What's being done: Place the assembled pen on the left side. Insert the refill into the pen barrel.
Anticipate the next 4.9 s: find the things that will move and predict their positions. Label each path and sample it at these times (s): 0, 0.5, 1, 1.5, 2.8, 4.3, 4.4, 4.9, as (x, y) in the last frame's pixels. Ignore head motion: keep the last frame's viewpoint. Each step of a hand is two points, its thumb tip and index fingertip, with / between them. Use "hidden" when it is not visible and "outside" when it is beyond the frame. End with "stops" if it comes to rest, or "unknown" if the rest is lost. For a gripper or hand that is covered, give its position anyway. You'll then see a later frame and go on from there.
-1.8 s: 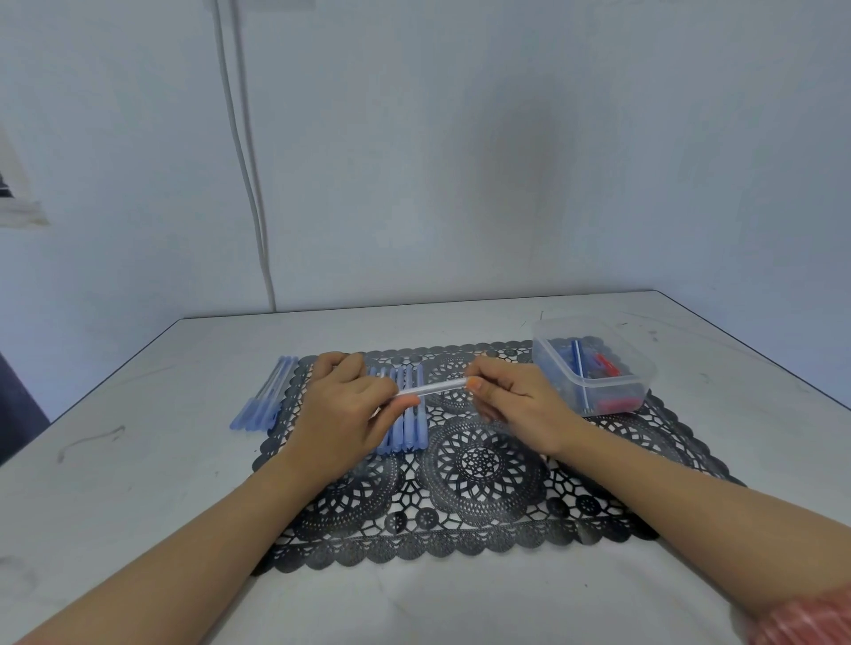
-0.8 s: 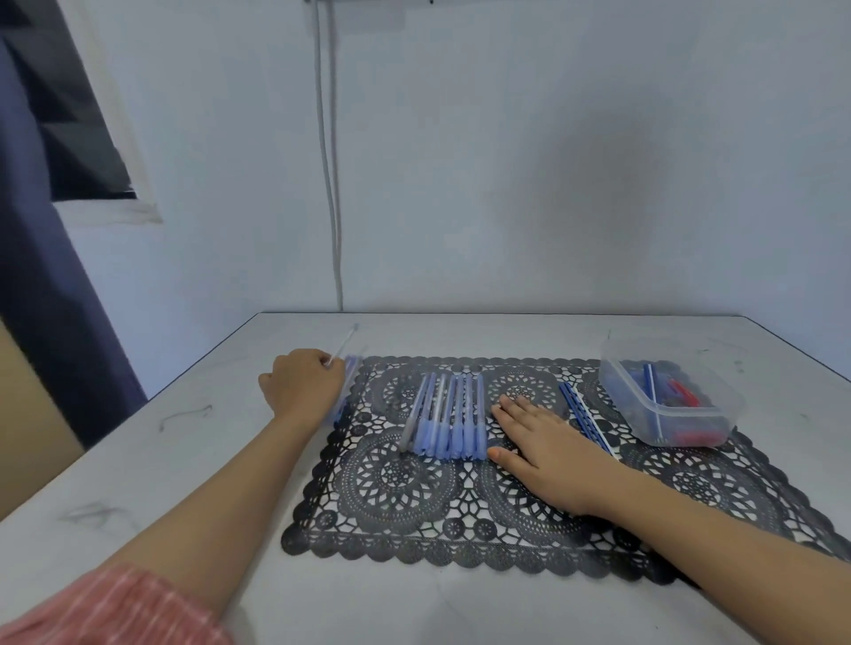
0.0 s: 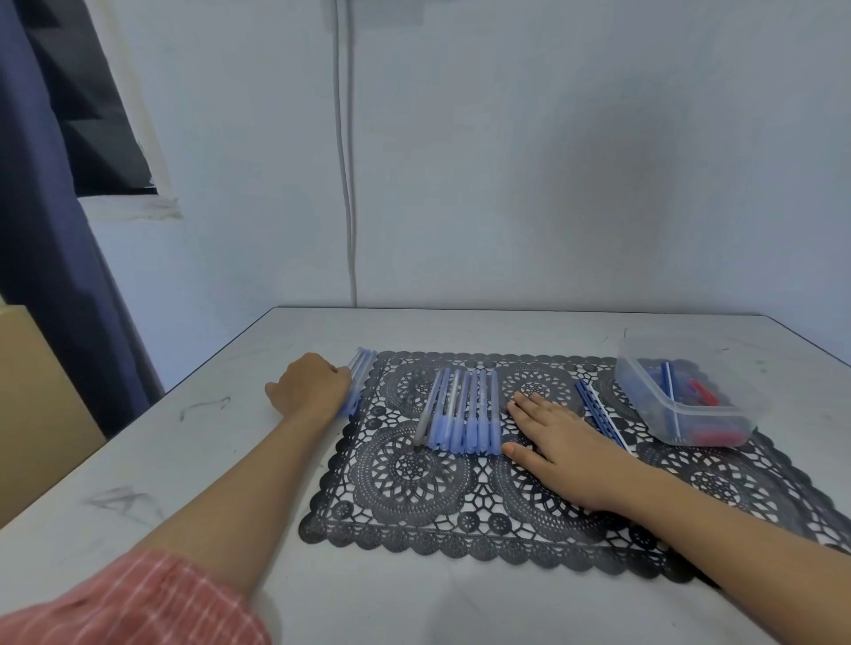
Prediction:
clear pen barrel with blue cap: (496, 412) (496, 412) (501, 422) (520, 447) (495, 386) (491, 392) stops
left hand: (329, 371)/(331, 391) (328, 371)/(326, 389) (329, 370)/(328, 388) (421, 347)/(418, 341) (497, 386)/(465, 404) (497, 390)/(461, 414) (494, 389)/(457, 413) (495, 386)/(459, 407)
right hand: (510, 444)/(504, 393) (500, 441)/(501, 393) (516, 428)/(487, 421) (527, 447)/(504, 444) (545, 384)/(541, 375) (554, 392)/(534, 376) (552, 390)/(536, 379) (540, 397)/(526, 372)

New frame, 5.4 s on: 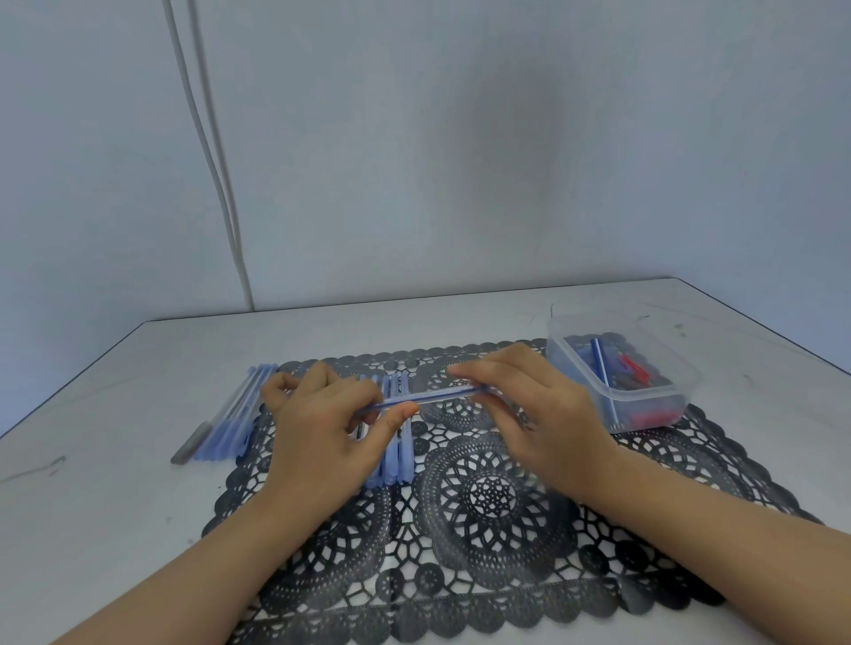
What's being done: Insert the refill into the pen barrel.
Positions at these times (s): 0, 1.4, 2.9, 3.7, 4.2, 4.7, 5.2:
clear pen barrel with blue cap: (407, 399) (400, 402) (401, 401) (384, 385) (385, 388) (384, 388) (393, 398)
small blue pen end plug: hidden hidden (473, 390) (476, 394) (467, 432) (477, 432) (477, 432)
thin blue pen refill: hidden hidden hidden (416, 376) (417, 378) (416, 378) (425, 392)
left hand: (408, 395)/(372, 426) (409, 401)/(375, 426) (407, 400)/(375, 424) (388, 386)/(363, 418) (391, 389)/(364, 420) (390, 388)/(366, 419) (401, 395)/(368, 424)
right hand: (476, 389)/(455, 358) (469, 395)/(451, 370) (485, 386)/(462, 377) (469, 395)/(471, 389) (467, 437)/(452, 427) (482, 379)/(471, 374) (472, 393)/(446, 368)

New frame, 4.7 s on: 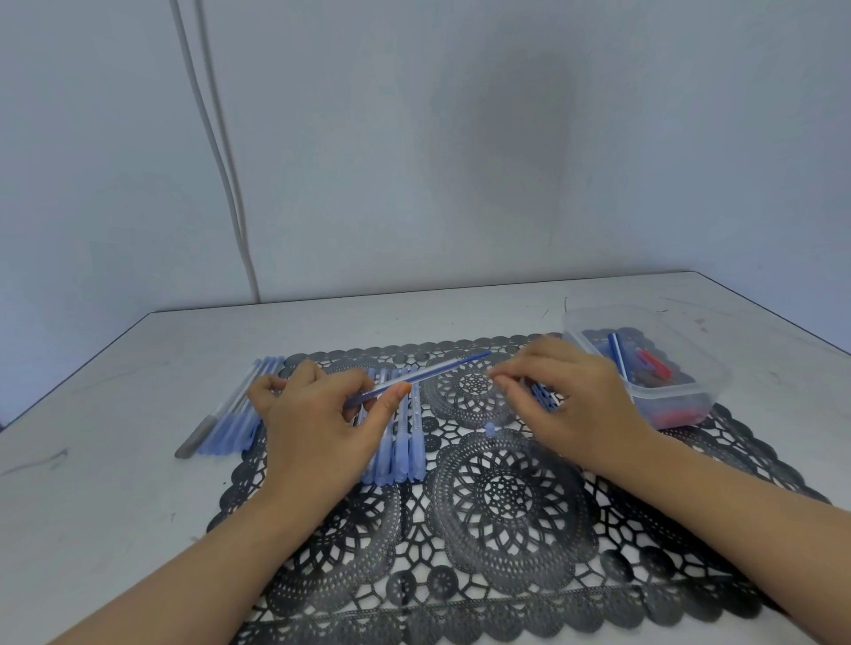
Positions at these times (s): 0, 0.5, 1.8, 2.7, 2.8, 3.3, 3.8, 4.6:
clear pen barrel with blue cap: (395, 383) (404, 394) (397, 391) (398, 390) (398, 390) (402, 392) stops
thin blue pen refill: (428, 372) (437, 387) (548, 365) (554, 425) (555, 425) (552, 414) stops
left hand: (401, 383)/(376, 415) (413, 391)/(378, 421) (408, 388)/(377, 418) (409, 387)/(379, 419) (409, 387)/(379, 419) (411, 390)/(383, 418) stops
right hand: (498, 375)/(486, 369) (488, 389)/(460, 362) (567, 353)/(544, 360) (540, 399)/(517, 404) (541, 398)/(519, 405) (596, 311)/(574, 312) (620, 376)/(618, 367) (603, 312)/(584, 315)

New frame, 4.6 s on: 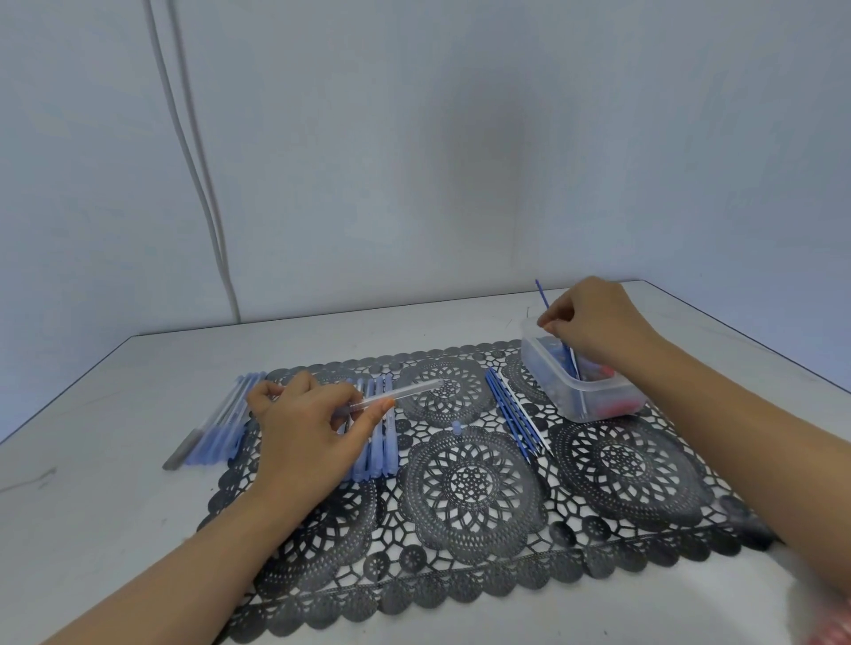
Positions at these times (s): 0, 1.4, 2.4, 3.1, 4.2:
thin blue ink refill: (560, 332) (491, 362) (493, 363) (497, 364) (411, 391)
right hand: (552, 318)/(537, 322) (506, 382)/(440, 353) (505, 382)/(443, 357) (495, 378)/(439, 365) (492, 385)/(454, 366)

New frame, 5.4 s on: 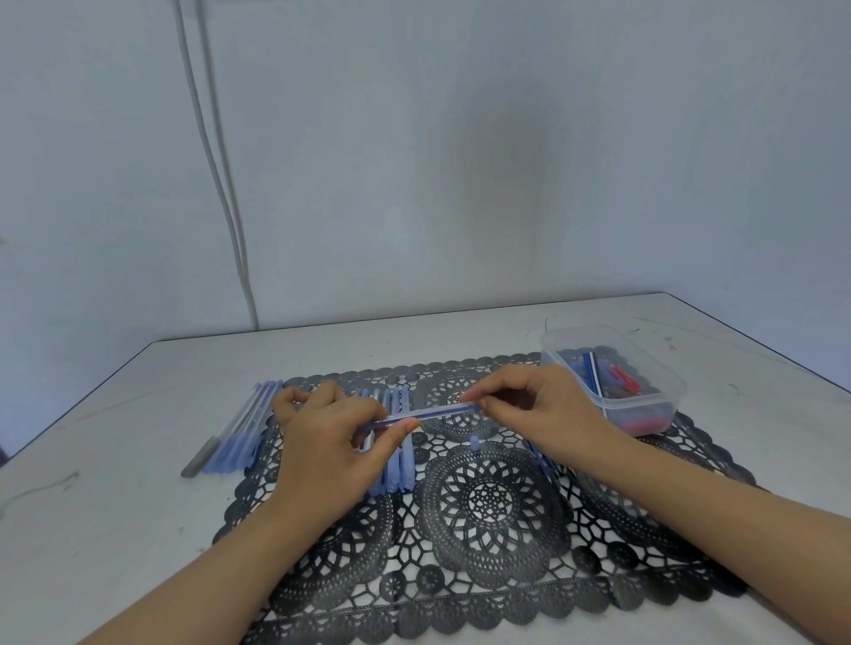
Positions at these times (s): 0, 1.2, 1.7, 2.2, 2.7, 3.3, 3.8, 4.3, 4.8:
small blue pen end plug: (475, 442) (472, 395) (472, 398) (475, 404) (473, 403) (474, 403) (473, 402) (474, 402) (478, 407)
right hand: (479, 398)/(460, 394) (474, 396)/(460, 391) (473, 400)/(457, 385) (473, 398)/(456, 389) (471, 403)/(466, 399) (470, 396)/(470, 412) (469, 400)/(464, 398) stops

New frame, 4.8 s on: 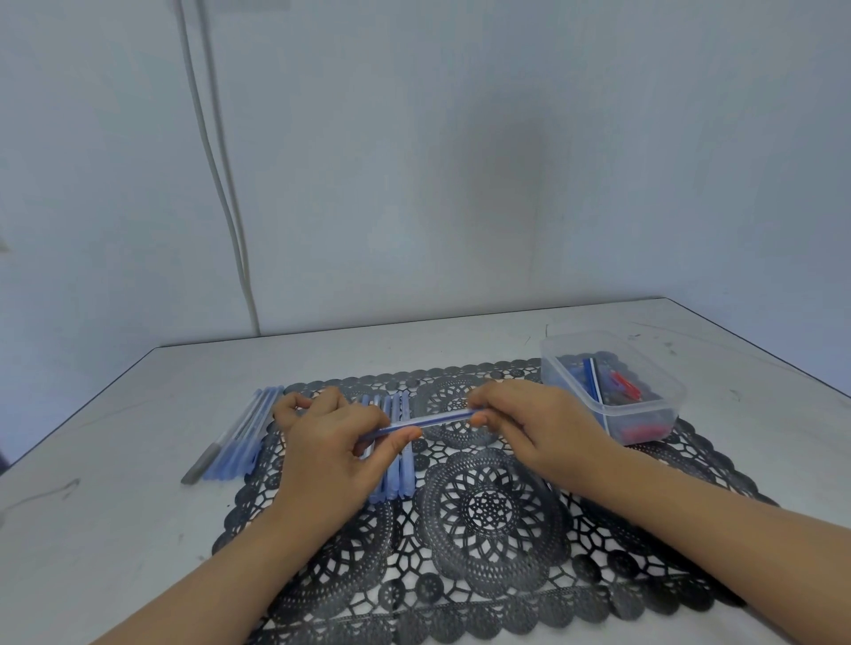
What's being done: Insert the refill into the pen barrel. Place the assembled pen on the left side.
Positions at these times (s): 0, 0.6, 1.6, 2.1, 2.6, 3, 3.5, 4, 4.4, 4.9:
clear pen barrel with blue cap: (408, 423) (404, 412) (217, 394) (210, 415) (221, 424) (221, 427) (217, 426) (219, 425) (211, 432) (196, 444)
clear pen with blue cap: (407, 450) (407, 450) (407, 450) (407, 450) (407, 450) (407, 450) (407, 450) (407, 454) (454, 487) (448, 452)
small blue pen end plug: (477, 414) (478, 392) hidden hidden hidden hidden hidden hidden hidden hidden
thin blue ink refill: (416, 422) (412, 411) (221, 386) (215, 409) (226, 419) (225, 420) (222, 420) (223, 420) (215, 426) (201, 439)
left hand: (415, 421)/(385, 444) (405, 415)/(389, 431) (213, 383)/(227, 415) (204, 418)/(214, 435) (212, 414)/(215, 441) (209, 421)/(215, 435) (207, 413)/(212, 426) (203, 413)/(211, 427) (234, 385)/(239, 398) (416, 412)/(414, 426)
right hand: (475, 406)/(464, 404) (457, 405)/(445, 380) (420, 520)/(414, 431) (421, 521)/(411, 431) (423, 521)/(412, 431) (425, 520)/(412, 431) (419, 477)/(396, 432) (451, 468)/(394, 464) (452, 493)/(424, 500) (482, 451)/(416, 448)

